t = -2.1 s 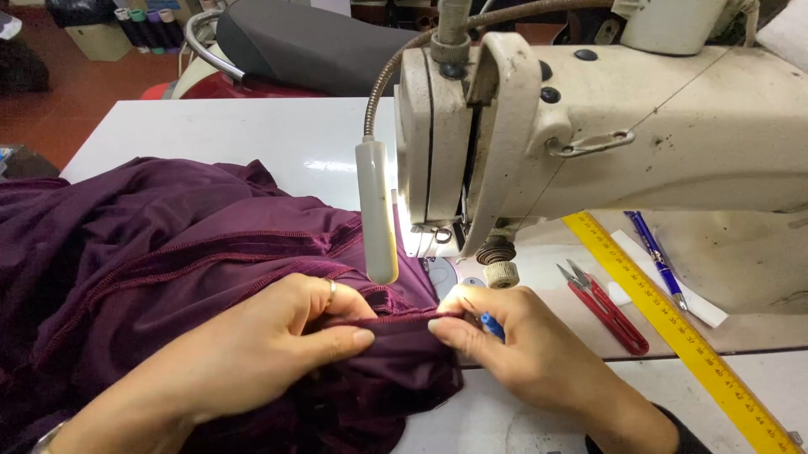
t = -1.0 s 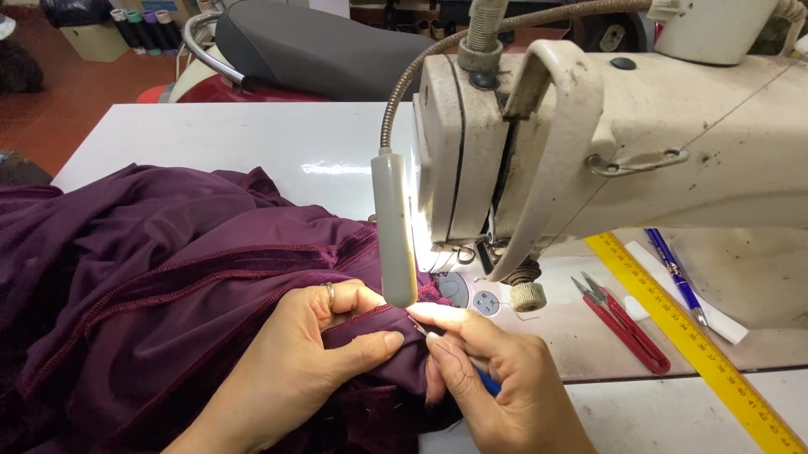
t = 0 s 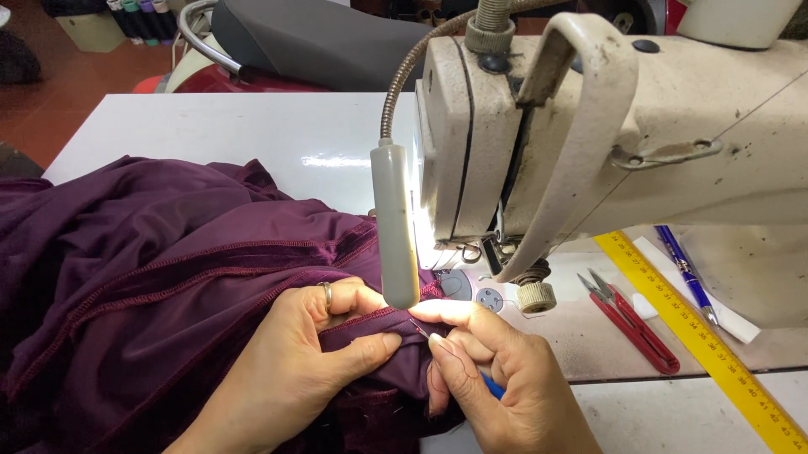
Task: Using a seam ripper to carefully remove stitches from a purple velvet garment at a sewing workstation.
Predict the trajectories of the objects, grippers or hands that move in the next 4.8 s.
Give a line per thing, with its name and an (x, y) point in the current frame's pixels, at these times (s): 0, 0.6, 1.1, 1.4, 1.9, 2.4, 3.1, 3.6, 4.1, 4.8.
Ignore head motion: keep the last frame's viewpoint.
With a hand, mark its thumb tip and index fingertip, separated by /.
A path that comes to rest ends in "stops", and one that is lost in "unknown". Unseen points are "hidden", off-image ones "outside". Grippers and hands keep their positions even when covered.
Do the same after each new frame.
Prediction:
blue seam ripper: (481, 377) (474, 377) (470, 384) (470, 384) (469, 383) (466, 386) (467, 385) (466, 386) (465, 384) (453, 376)
left hand: (400, 339)/(402, 343) (400, 338)/(405, 343) (395, 318)/(402, 340) (396, 317)/(403, 341) (397, 320)/(404, 342) (395, 322)/(388, 349) stops
right hand: (436, 352)/(410, 313) (429, 350)/(412, 311) (424, 355)/(406, 314) (424, 356)/(406, 314) (422, 357)/(407, 316) (420, 362)/(405, 319) (421, 361)/(406, 319) (421, 361)/(406, 320) (420, 359)/(407, 322) (414, 362)/(406, 324)

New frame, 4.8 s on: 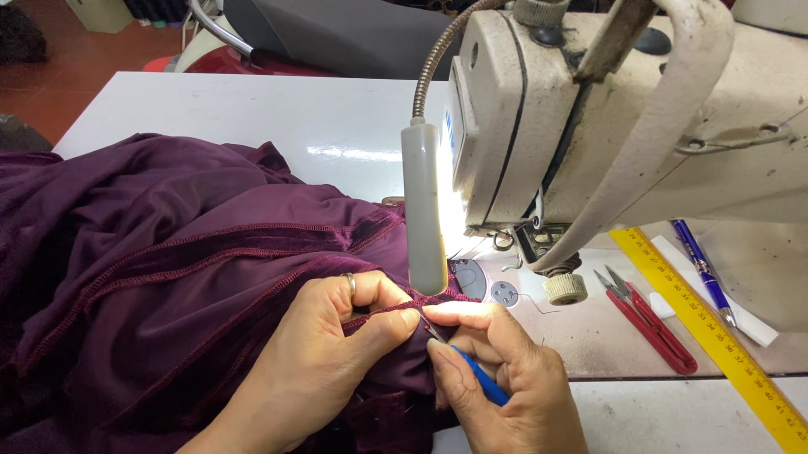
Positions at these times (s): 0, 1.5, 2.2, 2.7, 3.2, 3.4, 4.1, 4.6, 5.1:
purple velvet garment: (207, 280) (206, 282) (211, 282) (205, 287) (203, 287) (200, 290) (200, 308) (165, 360) (102, 438)
blue seam ripper: (472, 368) (519, 379) (523, 366) (538, 355) (600, 406) (528, 392) outside (576, 437) outside
left hand: (417, 313)/(409, 341) (438, 346)/(417, 354) (419, 322)/(415, 345) (421, 335)/(424, 357) (420, 328)/(415, 357) (421, 329)/(421, 353) (425, 377)/(418, 400) outside outside
right hand: (432, 352)/(424, 313) (512, 321)/(461, 315) (461, 365)/(465, 334) (468, 351)/(467, 347) (507, 373)/(581, 428) (448, 373)/(454, 330) (442, 423)/(422, 408) (513, 449)/(450, 402) outside

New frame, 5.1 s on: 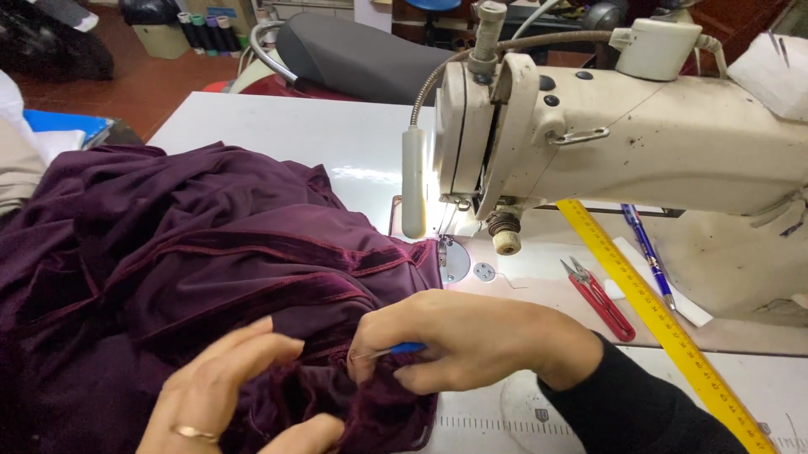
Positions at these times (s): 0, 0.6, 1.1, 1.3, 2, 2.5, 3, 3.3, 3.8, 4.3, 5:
purple velvet garment: (215, 288) (187, 326) (189, 270) (197, 265) (259, 241) (265, 236) stops
blue seam ripper: (399, 349) (343, 313) (443, 304) (455, 300) (483, 288) (475, 292) (468, 293) (464, 293) (476, 309) (446, 311) (460, 310)
left hand: (331, 423)/(296, 349) (245, 179)/(268, 168) (346, 268)/(355, 267) (357, 277)/(383, 279) (396, 253)/(401, 260) (401, 256)/(393, 273) (396, 267)/(407, 261) (390, 271)/(398, 277) (384, 276)/(393, 282) (388, 279)/(394, 284) (390, 281)/(394, 289)
right hand: (414, 376)/(362, 382) (317, 313)/(322, 301) (395, 331)/(415, 321) (405, 330)/(423, 310) (438, 305)/(447, 275) (445, 292)/(442, 278) (444, 292)/(443, 281) (438, 290)/(432, 284) (441, 288)/(417, 261) (420, 300)/(404, 268) (430, 285)/(409, 262)

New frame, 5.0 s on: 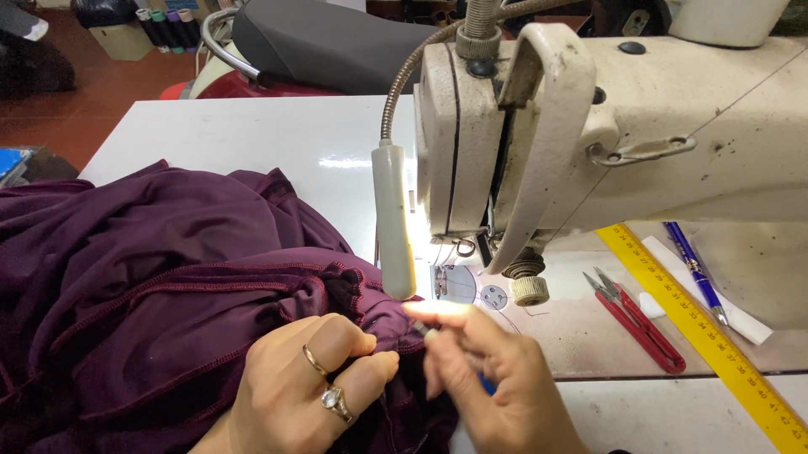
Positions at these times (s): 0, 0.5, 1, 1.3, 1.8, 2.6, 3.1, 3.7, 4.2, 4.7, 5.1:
purple velvet garment: (199, 303) (202, 303) (200, 308) (200, 308) (199, 310) (180, 331) (202, 313) (206, 298) (208, 294) stops
blue seam ripper: (477, 375) (504, 350) (472, 372) (492, 367) (491, 360) (497, 356) (489, 317) (445, 322) (494, 373) (477, 377) (475, 376)
left hand: (380, 352)/(386, 360) (380, 355)/(382, 365) (388, 336)/(381, 374) (392, 339)/(379, 372) (384, 357)/(376, 386) (336, 384)/(377, 334) (406, 307)/(368, 335) (382, 301)/(359, 338) (390, 307)/(395, 332) (392, 308)/(397, 334) (393, 312)/(403, 331)
right hand: (434, 345)/(404, 309) (437, 359)/(439, 327) (412, 377)/(388, 341) (420, 376)/(414, 358) (438, 354)/(437, 358) (441, 360)/(430, 355) (440, 320)/(440, 300) (451, 335)/(416, 320) (445, 340)/(413, 318) (431, 349)/(413, 335) (429, 351)/(414, 337)

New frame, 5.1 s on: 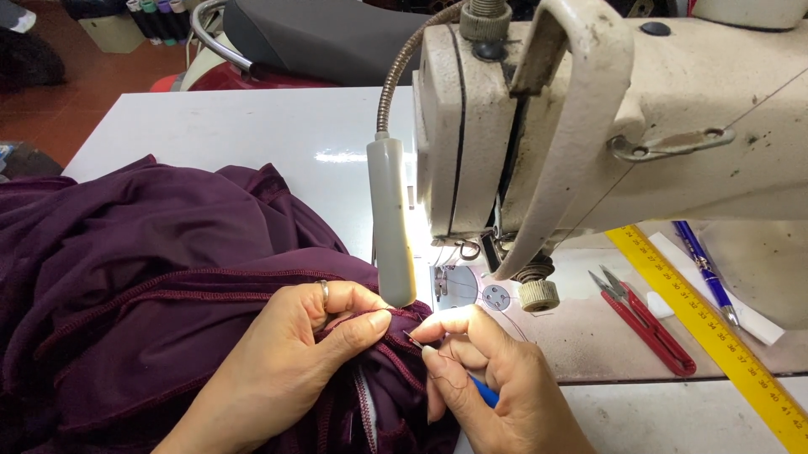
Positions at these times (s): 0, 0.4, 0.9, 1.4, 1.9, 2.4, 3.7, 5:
blue seam ripper: (478, 386) (432, 335) (484, 387) (481, 386) (475, 382) (473, 384) (427, 324) hidden
left hand: (391, 318)/(402, 338) (398, 319)/(402, 339) (393, 319)/(415, 335) (392, 321)/(412, 332) (396, 323)/(407, 335) (393, 325)/(407, 336) (412, 350)/(418, 345) (398, 338)/(397, 336)
right hand: (430, 359)/(414, 343) (446, 343)/(422, 330) (433, 352)/(417, 338) (431, 353)/(417, 340) (427, 359)/(420, 341) (422, 360)/(418, 346) (437, 336)/(413, 320) (439, 339)/(415, 332)

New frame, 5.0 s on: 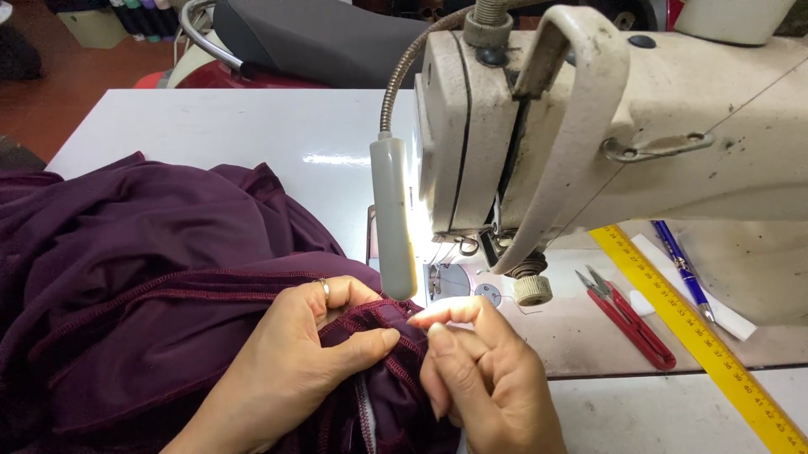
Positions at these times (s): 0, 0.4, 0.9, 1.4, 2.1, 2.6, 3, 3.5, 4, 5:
blue seam ripper: hidden (472, 388) (469, 389) (475, 385) (468, 388) (471, 386) (475, 385) (420, 331) (469, 387) (464, 386)
left hand: (396, 335)/(394, 333) (394, 313)/(391, 339) (386, 329)/(392, 329) (385, 322)/(390, 337) (384, 319)/(393, 331) (353, 295)/(394, 311) (377, 308)/(362, 344) (399, 320)/(394, 340) (385, 310)/(378, 346) (388, 313)/(374, 351)
right hand: (437, 334)/(412, 329) (426, 343)/(409, 333) (420, 349)/(407, 335) (423, 341)/(412, 333) (418, 350)/(404, 339) (424, 345)/(412, 336) (428, 340)/(414, 329) (433, 337)/(412, 328) (421, 349)/(410, 339) (418, 351)/(411, 346)

